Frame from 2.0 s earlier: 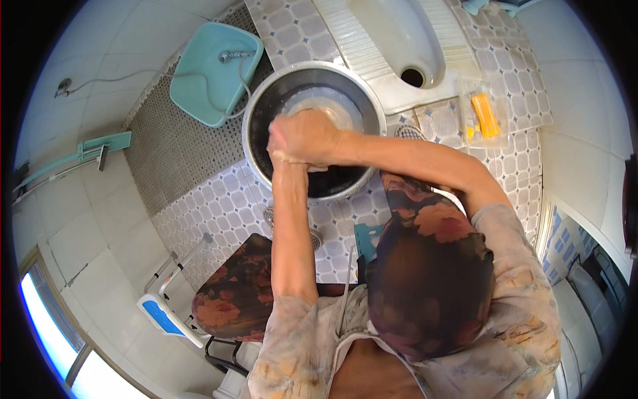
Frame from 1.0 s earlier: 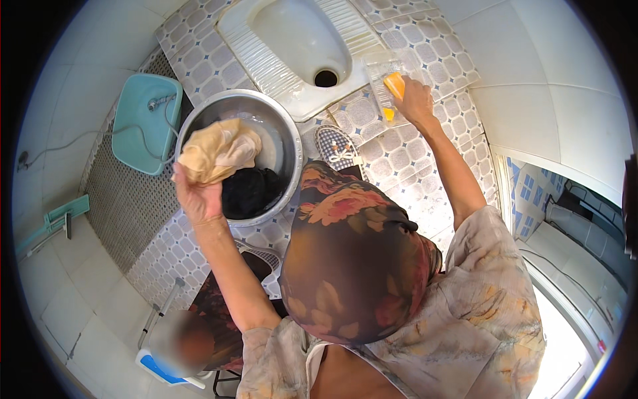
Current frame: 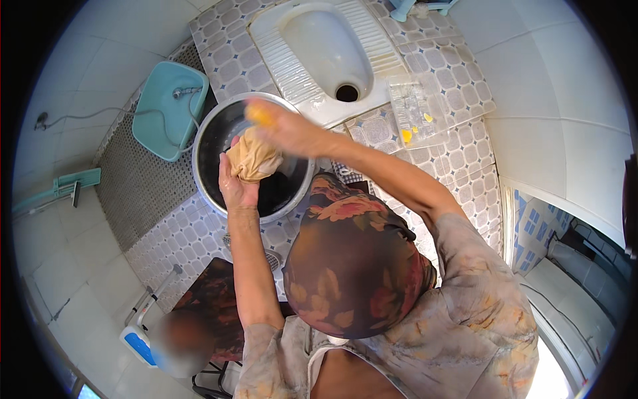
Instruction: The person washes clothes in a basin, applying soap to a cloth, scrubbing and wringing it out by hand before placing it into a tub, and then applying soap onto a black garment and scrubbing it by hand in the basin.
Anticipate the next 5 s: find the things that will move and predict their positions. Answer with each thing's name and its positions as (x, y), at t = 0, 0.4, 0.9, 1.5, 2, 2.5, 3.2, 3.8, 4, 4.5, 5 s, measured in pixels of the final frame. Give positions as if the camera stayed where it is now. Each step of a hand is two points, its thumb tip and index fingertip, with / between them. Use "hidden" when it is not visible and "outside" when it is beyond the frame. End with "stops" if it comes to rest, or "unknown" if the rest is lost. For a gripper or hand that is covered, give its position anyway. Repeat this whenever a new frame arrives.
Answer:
beige cloth: (255, 157) (248, 163) (253, 158) (227, 138) (234, 146) (240, 153) (245, 148) (271, 163) (252, 154) (259, 170) (227, 149)
yellow soap bar: (260, 115) hidden hidden hidden (262, 169) (400, 109) (401, 115) stops
left hand: (227, 156)/(237, 140) (220, 162)/(232, 143) (222, 164)/(232, 150) (187, 143)/(197, 123) (209, 152)/(218, 134) (211, 154)/(215, 139) (223, 141)/(231, 129) (243, 145)/(253, 135) (224, 168)/(232, 167) (232, 145)/(245, 135) (185, 162)/(196, 149)
right hand: (259, 137)/(248, 112) (242, 154)/(234, 139) (229, 132)/(222, 129) (239, 126)/(232, 136) (240, 124)/(232, 121) (396, 97)/(398, 82) (267, 112)/(258, 103) (230, 148)/(239, 145) (224, 197)/(227, 186) (223, 154)/(229, 146) (251, 128)/(244, 123)

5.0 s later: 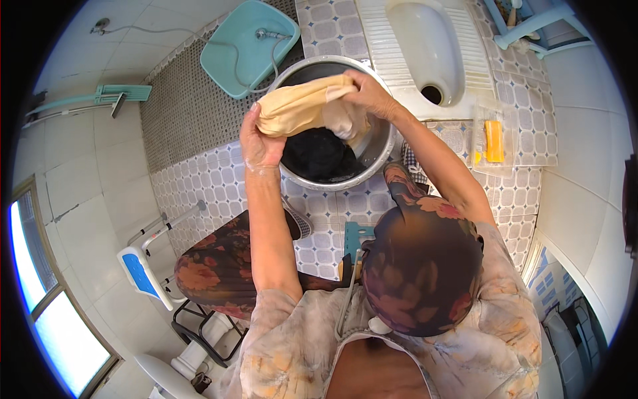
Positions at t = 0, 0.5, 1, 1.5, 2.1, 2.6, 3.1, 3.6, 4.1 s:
beige cloth: (307, 106) (345, 123) (329, 137) (308, 115) (287, 139) (302, 148) (319, 118) (318, 106) (320, 142)
left hand: (258, 104)/(273, 95) (297, 107)/(309, 107) (320, 118)/(324, 115) (295, 103)/(300, 108) (279, 105)/(284, 106) (309, 112)/(312, 117) (309, 94)/(309, 93) (285, 108)/(290, 104) (315, 110)/(320, 106)
right hand: (339, 93)/(331, 85) (288, 146)/(294, 138) (305, 109)/(314, 107) (311, 115)/(310, 105) (280, 163)/(281, 148) (294, 135)/(300, 131) (309, 109)/(309, 98) (331, 75)/(332, 61) (294, 109)/(308, 113)

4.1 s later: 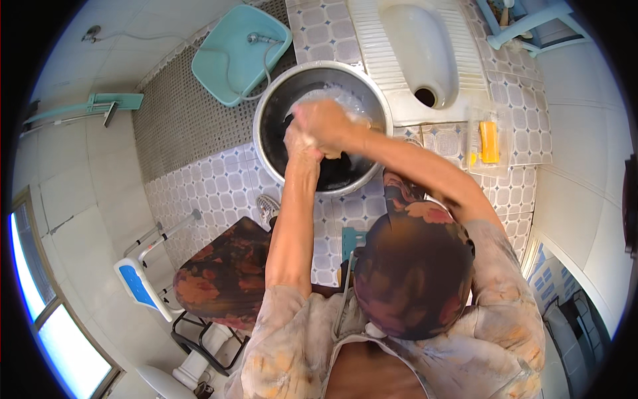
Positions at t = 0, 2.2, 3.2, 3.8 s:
beige cloth: (321, 147) (336, 129) (324, 120) (327, 149)
left hand: (316, 113)/(320, 109) (300, 99)/(308, 103) (315, 105)/(313, 102) (305, 111)/(315, 110)
right hand: (295, 112)/(308, 116) (311, 96)/(323, 96) (275, 150)/(284, 144) (295, 111)/(305, 114)

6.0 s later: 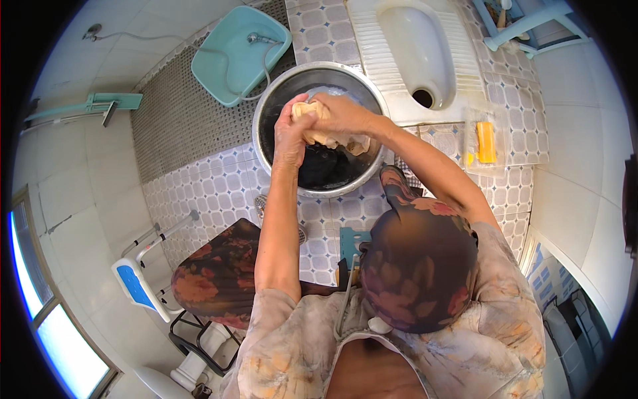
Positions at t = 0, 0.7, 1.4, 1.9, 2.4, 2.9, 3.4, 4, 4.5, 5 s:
beige cloth: (325, 127) (333, 136) (321, 128) (320, 89) (327, 123) (295, 143) (319, 108) (341, 99) (330, 70) (341, 100)
black garment: (323, 165) (323, 165) (323, 165) (323, 165) (323, 165) (323, 165) (323, 165) (335, 147) (337, 149) (339, 149)
left hand: (306, 111)/(304, 99) (278, 121)/(290, 118) (277, 98)/(288, 108) (334, 123)/(327, 118) (327, 129)/(320, 119) (285, 111)/(298, 109) (300, 84)/(293, 82) (332, 122)/(313, 107) stops
right hand: (310, 118)/(315, 109) (273, 168)/(284, 152) (318, 104)/(323, 104) (292, 55)/(294, 45) (343, 106)/(343, 89) (287, 152)/(290, 146) (333, 82)/(336, 80) (355, 98)/(346, 82) (335, 61)/(315, 41) (344, 116)/(346, 95)

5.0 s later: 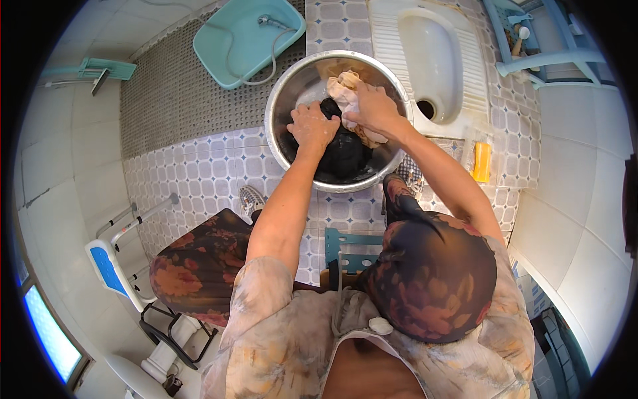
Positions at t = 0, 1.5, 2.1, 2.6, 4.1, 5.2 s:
beige cloth: (349, 100) (342, 115) (331, 92) (312, 97) (331, 134) (235, 57)
black garment: (343, 150) (339, 153) (339, 153) (339, 153) (339, 153) (321, 134)
left hand: (334, 119)/(316, 104) (322, 110)/(358, 100) (353, 116)/(336, 105) (301, 85)/(327, 86) (362, 175)/(360, 169) (215, 65)/(225, 54)
right hand: (349, 117)/(354, 96) (363, 71)/(328, 73) (315, 87)/(317, 84) (317, 88)/(309, 78) (313, 119)/(325, 133) (342, 168)/(338, 126)

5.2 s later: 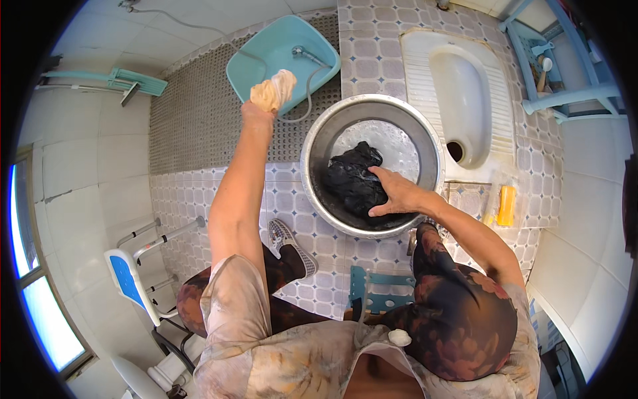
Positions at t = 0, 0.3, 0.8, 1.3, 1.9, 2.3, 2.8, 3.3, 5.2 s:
beige cloth: (272, 92) (287, 88) stops
yellow soap bar: (506, 205) (506, 205) (506, 205) (506, 205) (506, 205) (506, 205) (506, 205) (508, 198) (374, 165)
black garment: (356, 180) (358, 177) (370, 161) (373, 166) (375, 163) (361, 169) (367, 162) (388, 168) (370, 178)
left hand: (250, 96)/(260, 85) (260, 97)/(264, 96) (338, 115)/(360, 122) (363, 158)/(344, 133) (351, 127)/(351, 130) (313, 126)/(313, 115) (333, 178)/(312, 151) (329, 112)/(339, 114) (321, 153)/(318, 139)
right hand: (374, 213)/(372, 171) (380, 191)/(375, 168) (382, 161)/(367, 147) (377, 185)/(377, 157) (383, 157)/(395, 151) (387, 148)/(396, 145) (471, 166)/(467, 157) (496, 211)/(506, 189) (368, 187)/(359, 163)

